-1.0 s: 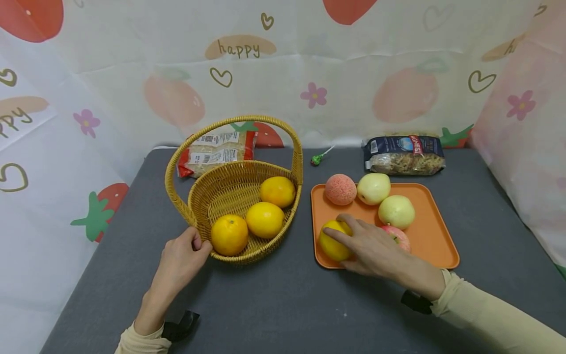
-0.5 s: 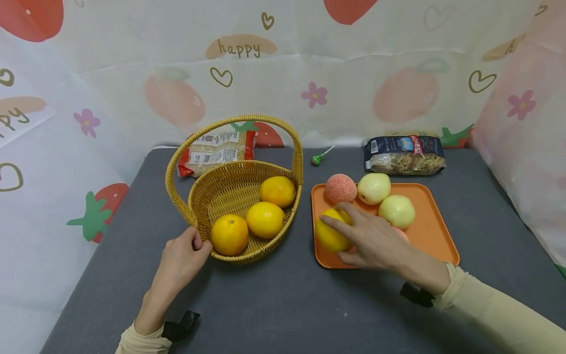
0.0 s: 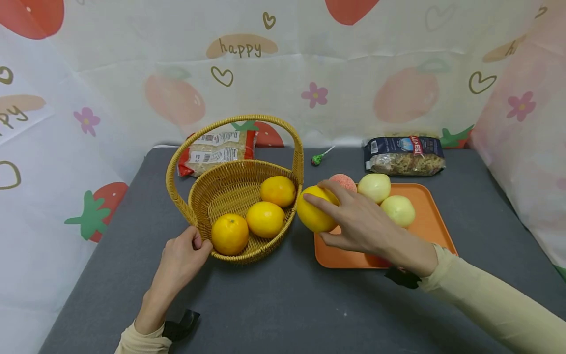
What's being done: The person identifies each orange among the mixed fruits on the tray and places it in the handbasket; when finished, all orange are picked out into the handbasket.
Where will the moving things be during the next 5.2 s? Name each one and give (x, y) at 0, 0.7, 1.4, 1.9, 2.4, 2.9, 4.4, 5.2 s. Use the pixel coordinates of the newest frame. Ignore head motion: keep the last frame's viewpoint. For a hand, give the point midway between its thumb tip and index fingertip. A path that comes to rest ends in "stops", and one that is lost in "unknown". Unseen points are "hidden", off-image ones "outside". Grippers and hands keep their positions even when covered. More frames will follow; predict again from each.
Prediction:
orange: (317, 208) (289, 195) (265, 186) (257, 187) (252, 189) (249, 188) (240, 193) (240, 193)
right hand: (307, 213) (282, 200) (261, 190) (253, 189) (248, 190) (245, 188) (245, 197) (245, 198)

